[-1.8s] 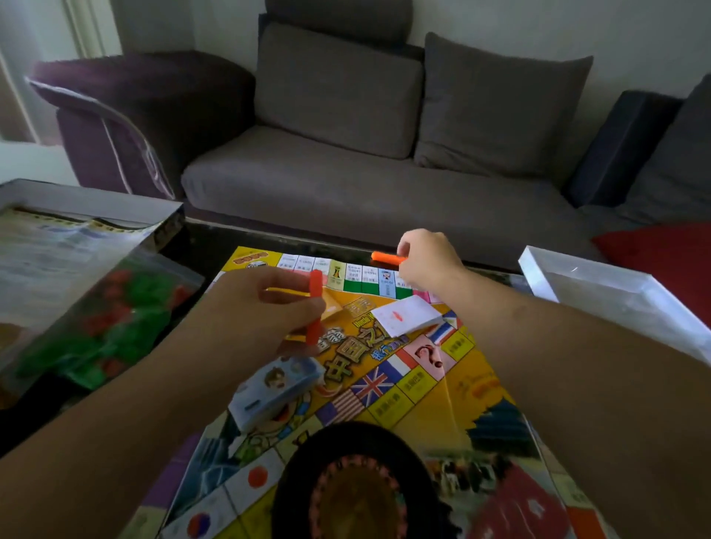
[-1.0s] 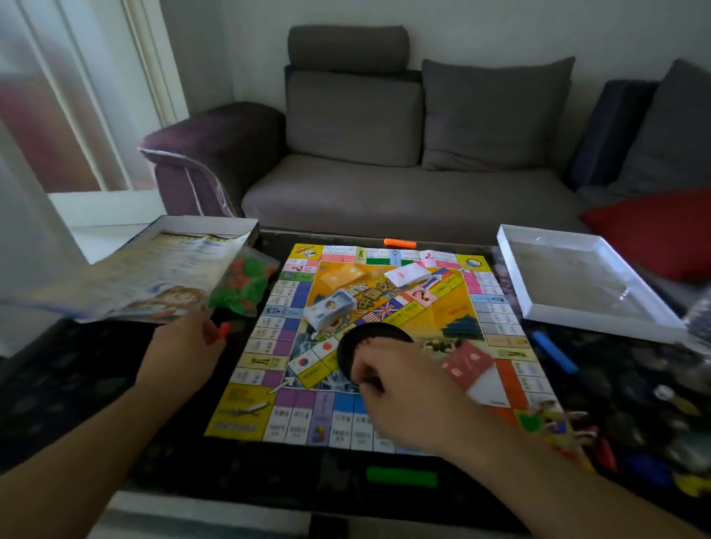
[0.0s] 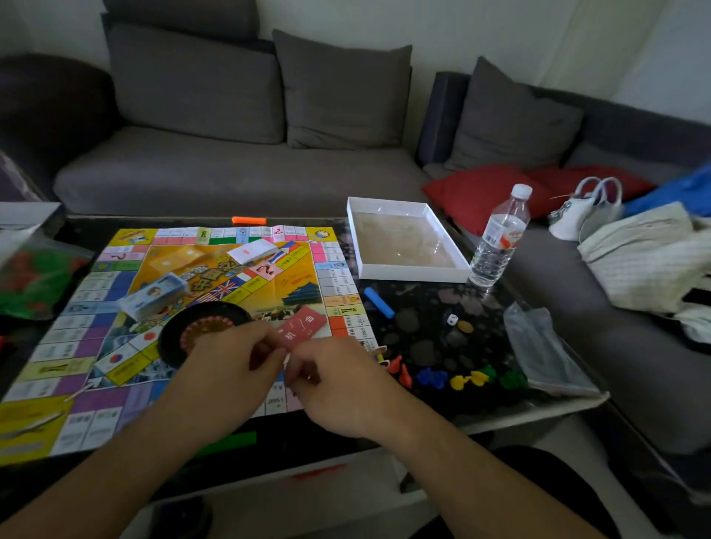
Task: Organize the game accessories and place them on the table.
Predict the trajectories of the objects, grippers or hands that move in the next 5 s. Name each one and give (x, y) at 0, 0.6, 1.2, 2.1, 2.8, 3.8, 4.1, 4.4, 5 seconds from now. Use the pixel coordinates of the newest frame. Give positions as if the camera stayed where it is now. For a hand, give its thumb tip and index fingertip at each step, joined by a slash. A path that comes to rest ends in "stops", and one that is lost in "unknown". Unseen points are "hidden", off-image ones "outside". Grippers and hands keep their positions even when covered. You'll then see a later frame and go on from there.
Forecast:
thick stack of multicolored play money: (153, 297) (153, 297) (153, 297) (153, 297) (164, 289) (167, 283) (170, 282) (179, 283) (176, 284)
left hand: (284, 349)/(291, 354) (285, 353)/(291, 357) (281, 355)/(286, 362) (157, 294)/(149, 294) (160, 301)/(148, 292) (170, 301)/(149, 282) (172, 299)/(151, 280) (180, 305)/(157, 276) (171, 308)/(152, 281)
right hand: (301, 378)/(285, 384) (429, 330)/(401, 328) (398, 380)/(394, 367) (313, 298)/(294, 302) (258, 312)/(240, 317) (254, 322)/(239, 326) stops

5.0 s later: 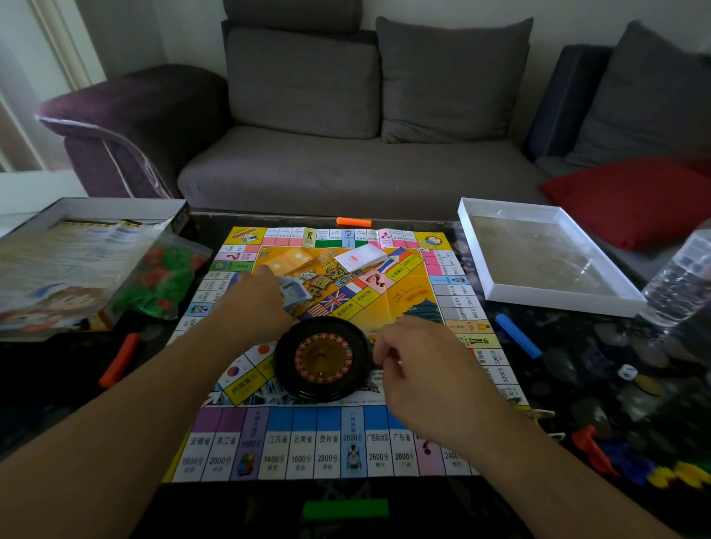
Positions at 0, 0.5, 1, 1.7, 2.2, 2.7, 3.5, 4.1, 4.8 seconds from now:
thick stack of multicolored play money: (290, 293) (329, 286) (375, 362) (360, 329) (361, 340) (357, 339) (341, 339) (331, 337) (396, 375)
small pile of blue play banknotes: hidden hidden hidden hidden hidden hidden (413, 327) (431, 508) (439, 509)
left hand: (284, 318)/(267, 288) (380, 298)/(369, 295) (418, 351)/(439, 346) (387, 310)/(399, 332) (384, 321)/(402, 339) (391, 330)/(391, 322) (373, 334)/(370, 315) (361, 336)/(353, 317) (431, 368)/(433, 352)
right hand: (386, 359)/(370, 357) (333, 374)/(386, 257) (336, 423)/(356, 293) (361, 355)/(364, 356) (380, 354)/(370, 375) (387, 339)/(381, 341) (413, 325)/(401, 332) (441, 502)/(433, 488) (420, 358)/(435, 368)

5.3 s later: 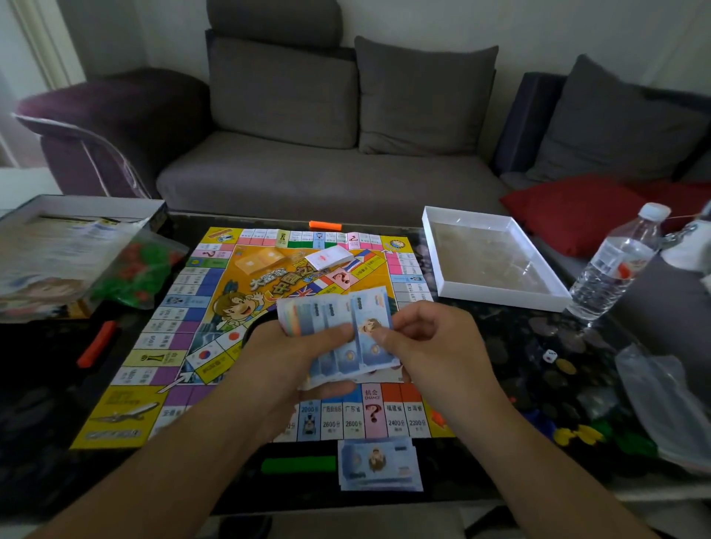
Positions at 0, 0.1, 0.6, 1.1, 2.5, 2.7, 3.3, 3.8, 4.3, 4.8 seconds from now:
thick stack of multicolored play money: (331, 338) (335, 337) (339, 322) (353, 326) (329, 322) (312, 308) (277, 245) (275, 255) (285, 263) (247, 336)
small pile of blue play banknotes: (374, 327) (371, 328) (463, 299) (487, 360) stops
small pile of blue play banknotes: hidden hidden hidden hidden hidden (342, 292) (367, 222) (354, 230) stops
left hand: (355, 328)/(349, 315) (362, 329)/(357, 315) (371, 318)/(364, 305) (375, 324)/(371, 309) (349, 320)/(345, 305) (337, 305)/(332, 295) (299, 239)/(297, 237) (294, 247)/(291, 246) (313, 254)/(309, 245) (275, 330)/(278, 317)
right hand: (371, 325)/(387, 331) (370, 325)/(382, 330) (465, 296)/(474, 304) (491, 350)/(506, 339) (356, 319)/(370, 322) (347, 303)/(365, 295) (387, 219)/(378, 220) (369, 239)/(362, 233) (315, 258)/(315, 245) (298, 329)/(311, 311)

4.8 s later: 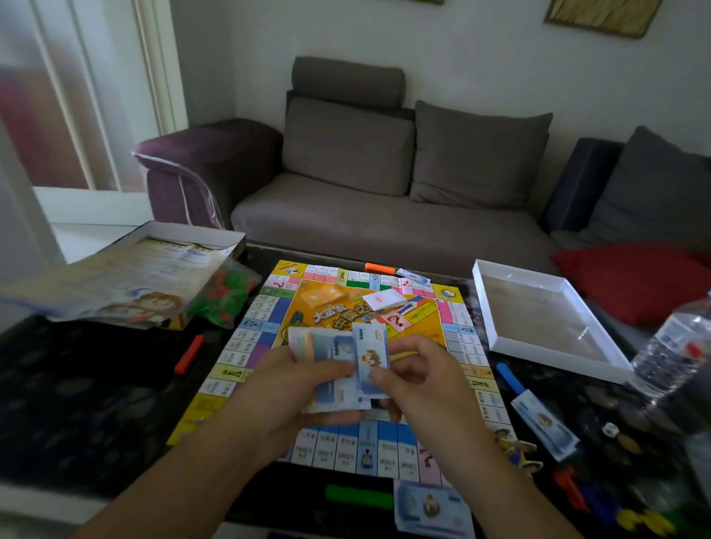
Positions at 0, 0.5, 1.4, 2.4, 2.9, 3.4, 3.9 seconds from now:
thick stack of multicolored play money: (330, 368) (316, 368) (145, 323) (376, 363) (380, 372) (362, 366) (366, 371)
small pile of blue play banknotes: (372, 359) (345, 363) (126, 408) (153, 404) stops
left hand: (357, 366)/(356, 354) (343, 363)/(339, 353) (163, 319)/(163, 309) (397, 361)/(400, 344) (398, 361)/(405, 351) (384, 360)/(386, 348) (385, 366)/(388, 356)
right hand: (373, 368)/(386, 353) (353, 375)/(353, 375) (154, 408)/(154, 409) (416, 353)/(414, 346) (411, 362)/(403, 350) (421, 346)/(412, 349) (427, 353)/(416, 355)

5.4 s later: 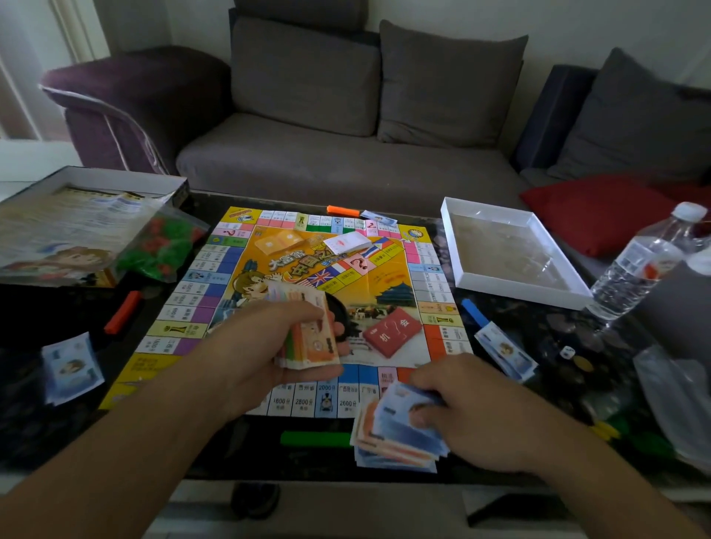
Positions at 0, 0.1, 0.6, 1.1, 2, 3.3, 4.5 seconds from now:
thick stack of multicolored play money: (308, 327) (314, 332) (316, 333) (334, 338) (348, 344) (345, 347) (340, 332)
fanned bunch of blue play banknotes: (409, 418) (402, 432) (397, 427) (426, 338) (408, 331) (526, 347) (396, 330)
left hand: (321, 313)/(331, 314) (327, 317)/(337, 320) (330, 321)/(341, 325) (356, 328)/(361, 320) (377, 339)/(374, 326) (372, 341)/(380, 339) (367, 327)/(370, 312)
right hand: (411, 413)/(432, 428) (408, 424)/(420, 436) (412, 434)/(402, 419) (421, 329)/(404, 327) (401, 323)/(391, 326) (526, 346)/(550, 353) (388, 322)/(374, 307)

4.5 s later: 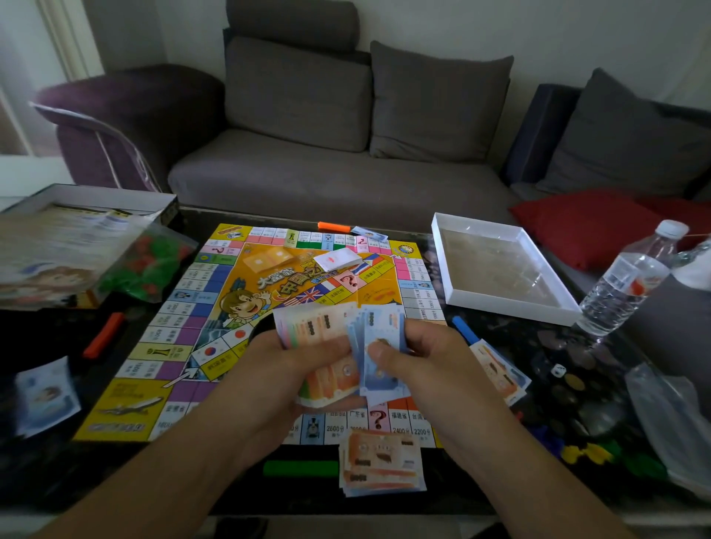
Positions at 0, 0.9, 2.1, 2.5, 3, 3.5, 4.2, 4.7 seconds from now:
thick stack of multicolored play money: (323, 355) (314, 355) (302, 341) (296, 282) (290, 270) (283, 260) (257, 337) (238, 352)
fanned bunch of blue play banknotes: (381, 351) (386, 349) (388, 335) (406, 241) (395, 233) (388, 228) (326, 325) (298, 353)
small pile of orange play banknotes: hidden (353, 345) (335, 311) (364, 232) (361, 230) stops
left hand: (351, 349)/(355, 332) (345, 344)/(348, 340) (335, 327)/(336, 319) (313, 269)/(320, 270) unknown
right hand: (373, 343)/(358, 327) (380, 340)/(371, 346) (377, 327)/(364, 329) (406, 246)/(405, 241) unknown

